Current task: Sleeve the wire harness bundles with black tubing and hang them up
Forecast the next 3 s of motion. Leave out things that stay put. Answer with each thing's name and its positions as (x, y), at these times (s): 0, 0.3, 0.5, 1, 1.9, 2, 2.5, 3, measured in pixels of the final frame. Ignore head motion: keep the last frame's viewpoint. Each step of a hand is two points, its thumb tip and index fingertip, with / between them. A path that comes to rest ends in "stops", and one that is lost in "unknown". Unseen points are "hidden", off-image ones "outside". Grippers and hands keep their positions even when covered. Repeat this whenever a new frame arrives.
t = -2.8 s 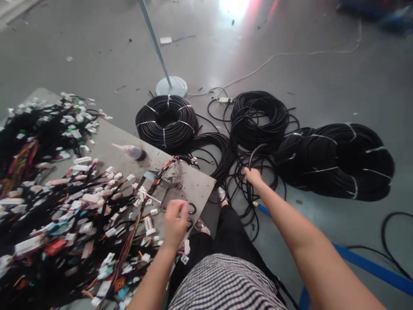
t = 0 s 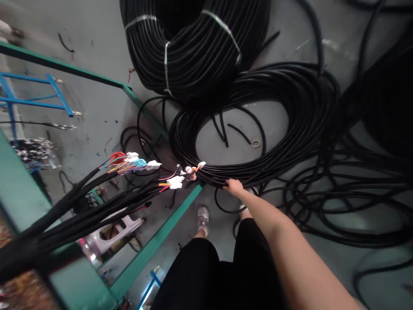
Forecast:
loosely coiled thin black tubing: (248, 172) (277, 173) (306, 208) outside (256, 211) (260, 214) (342, 225) (319, 225)
right hand: (226, 185)/(227, 185) (325, 191)/(319, 190) outside unknown

